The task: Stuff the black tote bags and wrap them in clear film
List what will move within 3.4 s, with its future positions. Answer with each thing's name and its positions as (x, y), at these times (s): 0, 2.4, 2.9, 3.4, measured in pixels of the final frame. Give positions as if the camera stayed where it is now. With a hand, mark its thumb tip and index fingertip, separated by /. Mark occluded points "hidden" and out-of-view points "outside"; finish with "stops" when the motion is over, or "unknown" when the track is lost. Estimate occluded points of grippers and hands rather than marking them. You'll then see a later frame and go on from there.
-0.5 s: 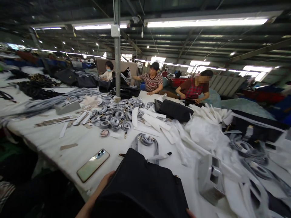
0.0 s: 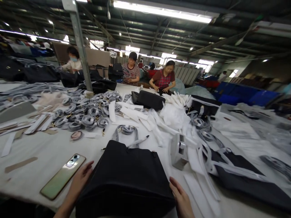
black tote bag: (127, 179) (127, 172) (127, 176) (128, 180)
right hand: (171, 181)/(169, 175) (154, 152)/(150, 154) (154, 174)/(153, 167) (159, 170)/(157, 166)

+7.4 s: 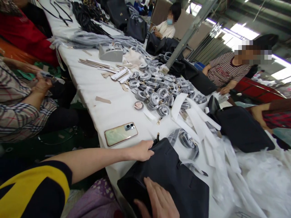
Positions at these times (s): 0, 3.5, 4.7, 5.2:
black tote bag: (168, 182) (176, 214) (174, 213) (190, 202)
right hand: (144, 195)/(148, 176) outside outside outside

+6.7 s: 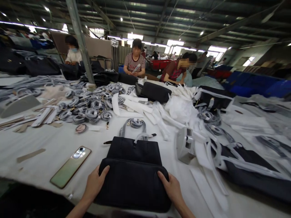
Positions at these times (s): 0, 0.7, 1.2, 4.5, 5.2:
black tote bag: (133, 174) (135, 170) (134, 167) hidden (130, 168)
clear film strip: hidden hidden hidden (160, 82) (123, 154)
left hand: (108, 166)/(108, 164) (108, 163)/(107, 164) (116, 152)/(112, 151) unknown
right hand: (160, 172)/(160, 176) (138, 172)/(140, 159) (137, 174)/(139, 160) (167, 95)/(167, 93) (137, 155)/(133, 151)

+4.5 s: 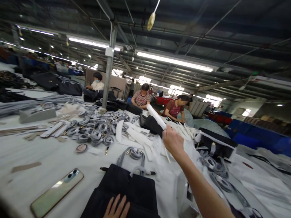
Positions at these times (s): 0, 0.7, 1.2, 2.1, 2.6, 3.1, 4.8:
black tote bag: hidden (119, 207) (120, 201) outside outside (120, 216) hidden
clear film strip: (160, 121) (116, 185) (83, 180) (82, 178) outside outside hidden
right hand: (165, 131)/(165, 129) (129, 191)/(126, 186) (128, 214)/(127, 215) outside outside (148, 212)/(147, 195) unknown

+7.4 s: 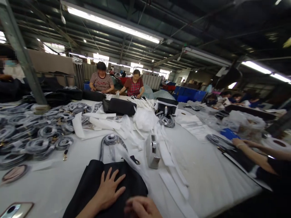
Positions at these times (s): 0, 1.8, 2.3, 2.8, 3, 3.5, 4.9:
black tote bag: (107, 189) (108, 198) (106, 191) (108, 182) (106, 197) (105, 201) (108, 203)
clear film strip: (136, 170) (136, 170) (136, 170) (136, 170) (136, 170) (136, 170) (159, 191)
left hand: (124, 187)/(125, 175) outside (117, 208)/(118, 185) unknown
right hand: (128, 200)/(125, 197) (115, 187)/(117, 174) (118, 153)/(118, 153) (111, 149)/(114, 152) (114, 168)/(113, 166) (118, 187)/(111, 188) (163, 177)/(159, 184)

